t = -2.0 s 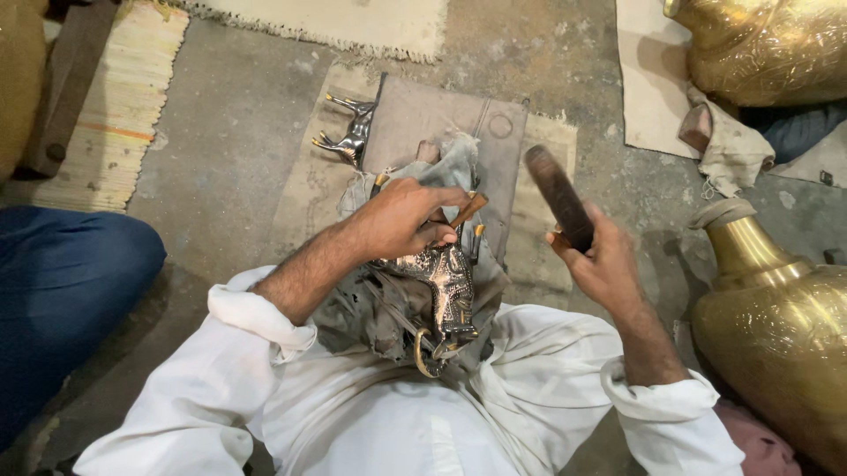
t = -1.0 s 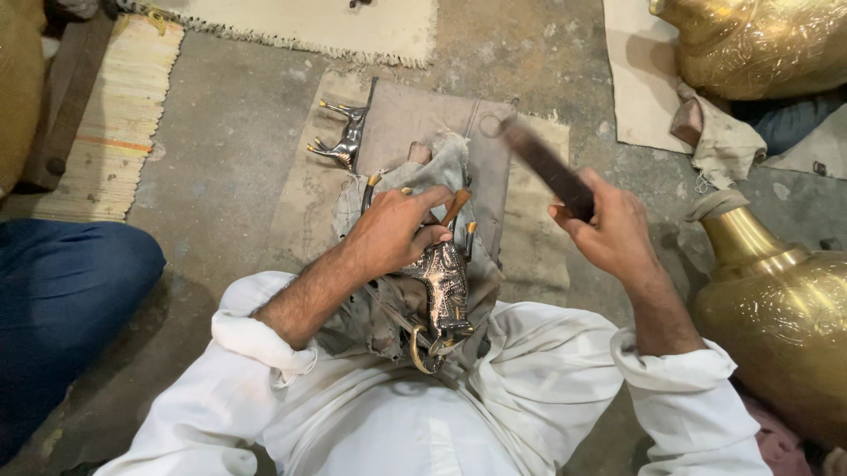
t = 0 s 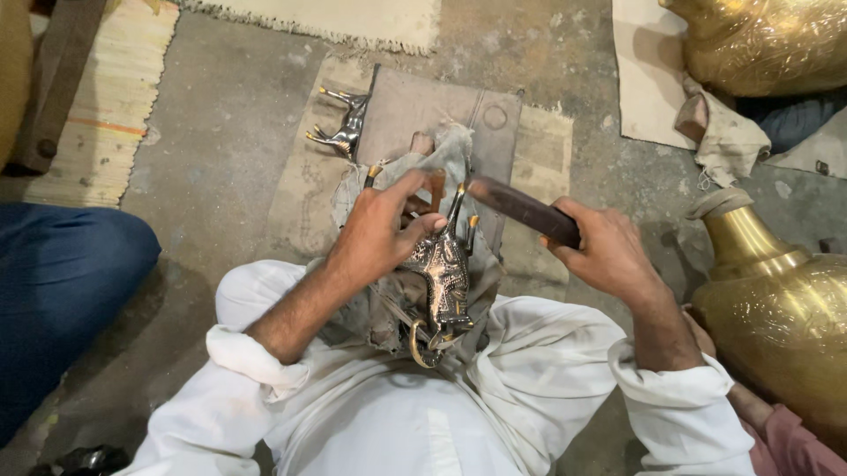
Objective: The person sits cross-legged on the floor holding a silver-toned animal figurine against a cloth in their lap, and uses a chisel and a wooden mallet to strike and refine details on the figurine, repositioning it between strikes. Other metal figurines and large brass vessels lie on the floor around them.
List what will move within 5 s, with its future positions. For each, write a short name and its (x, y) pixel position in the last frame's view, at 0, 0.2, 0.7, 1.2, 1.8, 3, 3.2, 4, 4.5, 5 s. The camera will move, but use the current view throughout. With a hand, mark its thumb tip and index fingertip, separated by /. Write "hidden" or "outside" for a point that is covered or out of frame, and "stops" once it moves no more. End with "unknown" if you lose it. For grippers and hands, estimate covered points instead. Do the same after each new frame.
dark wooden mallet stick: (545, 219) (539, 214) (535, 158) (550, 140) (550, 141) (558, 163) (548, 168) stops
small brown chisel: (434, 201) (412, 218) (409, 222) (416, 217) (423, 224) (432, 227) stops
left hand: (440, 220)/(426, 191) (431, 226)/(409, 208) (432, 226)/(411, 216) (438, 221)/(414, 216) (442, 229)/(423, 216) (447, 236)/(432, 216) stops
right hand: (547, 244)/(559, 228) (529, 247)/(534, 235) (538, 171)/(507, 143) (542, 143)/(518, 129) (548, 150)/(527, 120) (552, 176)/(546, 148) (547, 175)/(540, 153) (551, 174)/(547, 156) (551, 183)/(541, 154) (556, 185)/(545, 161)

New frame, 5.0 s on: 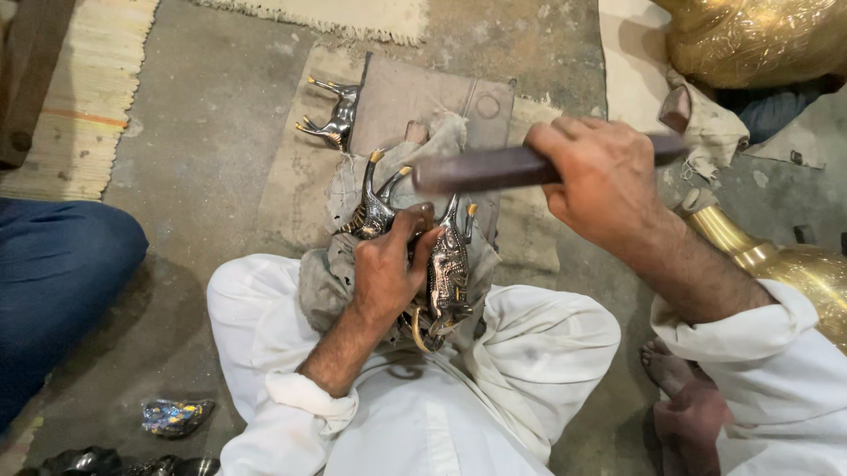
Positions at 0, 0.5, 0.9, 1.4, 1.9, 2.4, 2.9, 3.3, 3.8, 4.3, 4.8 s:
dark wooden mallet stick: (543, 164) (554, 166) (555, 140) (553, 168) (554, 172) (556, 171) (534, 286) (509, 309) (527, 258) (550, 236) (530, 238)
small brown chisel: (422, 222) (426, 222) (428, 219) (429, 220) (431, 221) (433, 224) (340, 218) (438, 197) (442, 215) (439, 213) (443, 202)
left hand: (435, 231)/(423, 213) (438, 233)/(424, 213) (437, 231)/(428, 206) (438, 232)/(429, 206) (439, 235)/(429, 207) (437, 238)/(432, 213) (359, 230)/(345, 203) (437, 224)/(440, 178) (437, 238)/(439, 205) (441, 231)/(445, 199) (439, 226)/(445, 190)
right hand: (547, 175)/(536, 152) (556, 176)/(542, 154) (546, 164)/(550, 145) (560, 177)/(549, 154) (563, 183)/(547, 158) (552, 176)/(550, 157) (511, 285)/(519, 285) (504, 302)/(497, 292) (506, 277)/(513, 255) (551, 252)/(548, 214) (519, 259)/(532, 239)

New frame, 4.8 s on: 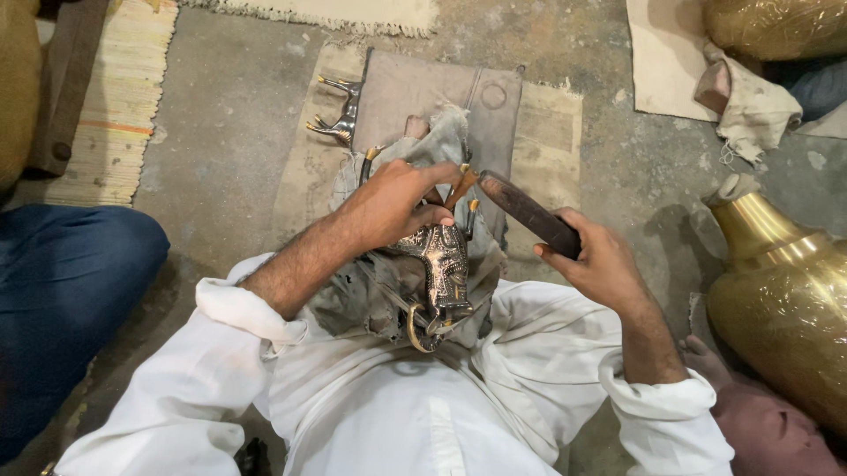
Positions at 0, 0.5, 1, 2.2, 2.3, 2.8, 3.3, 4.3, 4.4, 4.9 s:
dark wooden mallet stick: (551, 230) (574, 186) (577, 196) (581, 214) (609, 199) (581, 217) (572, 236) (582, 226) (584, 225) (580, 232)
small brown chisel: (455, 196) (462, 200) (469, 198) (471, 208) (473, 208) (475, 208) (476, 216) stops
left hand: (452, 220)/(458, 183) (459, 220)/(460, 184) (468, 219)/(471, 183) (463, 226)/(464, 199) (468, 229)/(468, 203) (465, 227)/(472, 198) (464, 232)/(473, 204) stops
right hand: (539, 252)/(552, 231) (565, 207)/(581, 178) (576, 213)/(584, 181) (579, 223)/(591, 199) (574, 223)/(593, 204) (574, 227)/(595, 210) (557, 263)/(569, 241) (570, 240)/(583, 214) (569, 240)/(586, 215) (578, 245)/(586, 221)

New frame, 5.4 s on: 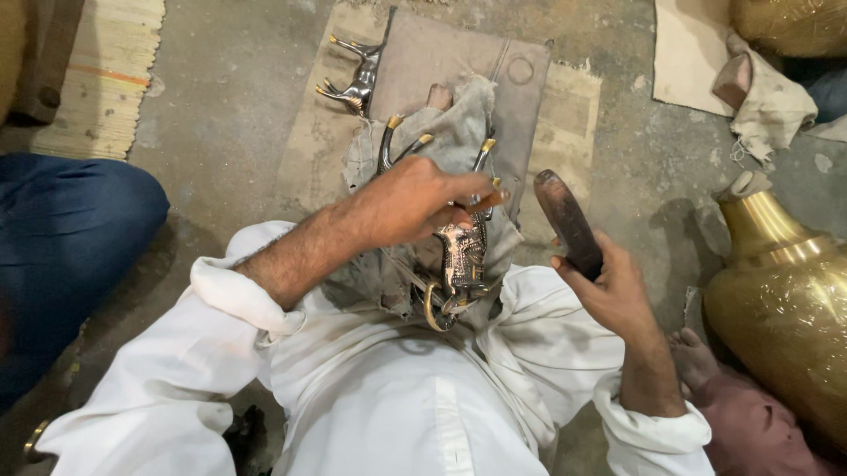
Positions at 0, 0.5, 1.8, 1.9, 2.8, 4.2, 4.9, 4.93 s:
dark wooden mallet stick: (576, 235) (595, 239) (602, 230) (652, 238) (587, 226) (527, 343) (518, 320) (519, 318)
small brown chisel: (478, 206) (475, 214) (478, 213) (477, 216) (480, 207) (554, 303) (422, 196) (427, 191)
left hand: (465, 223)/(480, 194) (455, 224)/(480, 203) (460, 225)/(480, 200) (445, 223)/(481, 202) (475, 221)/(482, 191) (541, 322)/(584, 298) (437, 217)/(437, 180) (438, 212)/(440, 175)
right hand: (554, 261)/(564, 240) (586, 248)/(597, 225) (592, 239)/(611, 217) (596, 237)/(620, 218) (586, 240)/(601, 212) (515, 300)/(516, 291) (498, 294)/(500, 288) (499, 292)/(500, 286)

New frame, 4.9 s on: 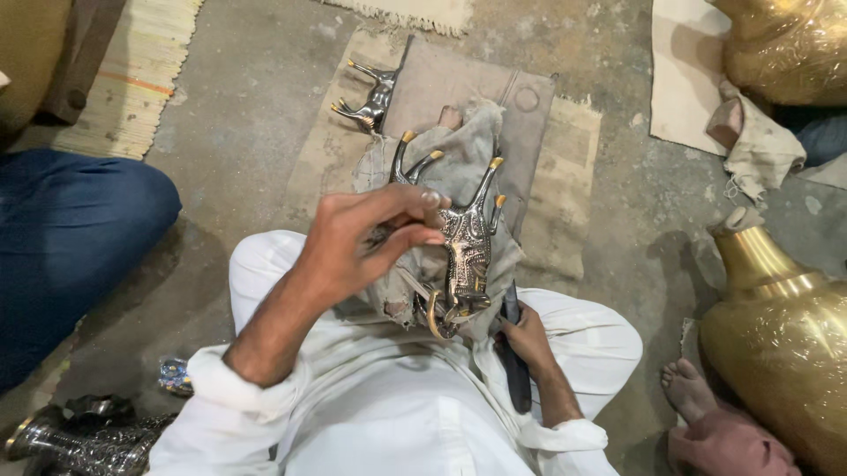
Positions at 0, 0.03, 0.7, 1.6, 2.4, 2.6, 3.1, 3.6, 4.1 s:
dark wooden mallet stick: (513, 346) (514, 345) (584, 241) (594, 248) (588, 195) (603, 185) (632, 178) (606, 205) (598, 222)
small brown chisel: (426, 212) (432, 208) (459, 200) (469, 205) (457, 201) (458, 200) (465, 202) (466, 206) (462, 196)
left hand: (440, 233)/(442, 197) (441, 228)/(445, 193) (457, 217)/(467, 190) (462, 222)/(477, 201) (457, 216)/(460, 189) (458, 217)/(462, 188) (464, 218)/(467, 191) (455, 221)/(467, 192) (466, 214)/(475, 189)
right hand: (494, 319)/(496, 313) (495, 317)/(497, 311) (565, 262)/(590, 239) (593, 262)/(593, 225) (596, 210)/(590, 173) (601, 209)/(595, 173) (603, 207)/(610, 174) (611, 214)/(618, 184) (584, 249)/(599, 218)

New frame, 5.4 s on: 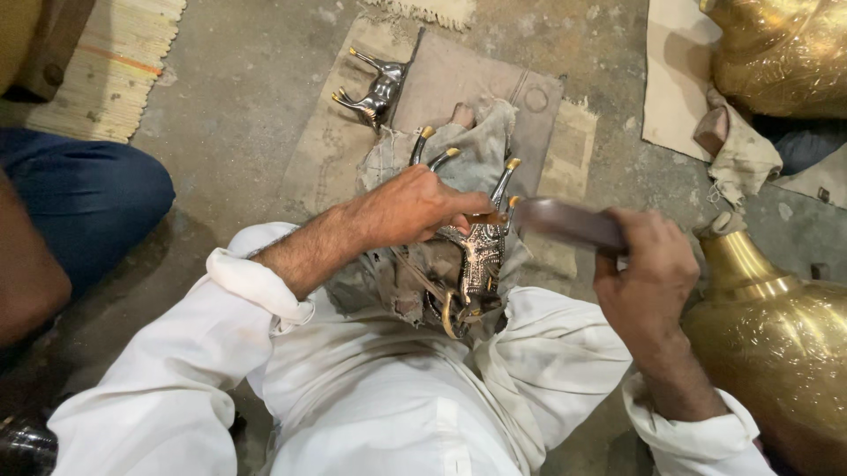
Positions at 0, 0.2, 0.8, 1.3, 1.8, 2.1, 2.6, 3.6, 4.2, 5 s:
dark wooden mallet stick: (603, 231) (620, 234) (596, 245) (535, 317) (567, 239) (567, 201) (580, 180) (610, 160) (599, 157) (598, 153)
small brown chisel: (479, 218) (478, 221) (466, 210) (407, 219) (425, 215) (426, 215) hidden hidden hidden (431, 208)
left hand: (447, 230)/(490, 209) (447, 230)/(494, 212) (454, 228)/(476, 212) (427, 227)/(415, 201) (443, 222)/(434, 204) (437, 218)/(427, 202) (446, 216)/(433, 213) (442, 214)/(438, 202) (444, 214)/(437, 196) (442, 210)/(434, 195)
right hand: (597, 241)/(611, 219) (599, 246)/(609, 220) (596, 260)/(605, 228) (531, 297)/(521, 289) (544, 257)/(548, 231) (564, 208)/(563, 171) (579, 174)/(560, 158) (581, 170)/(566, 149) (587, 150)/(571, 131) (594, 160)/(577, 134)

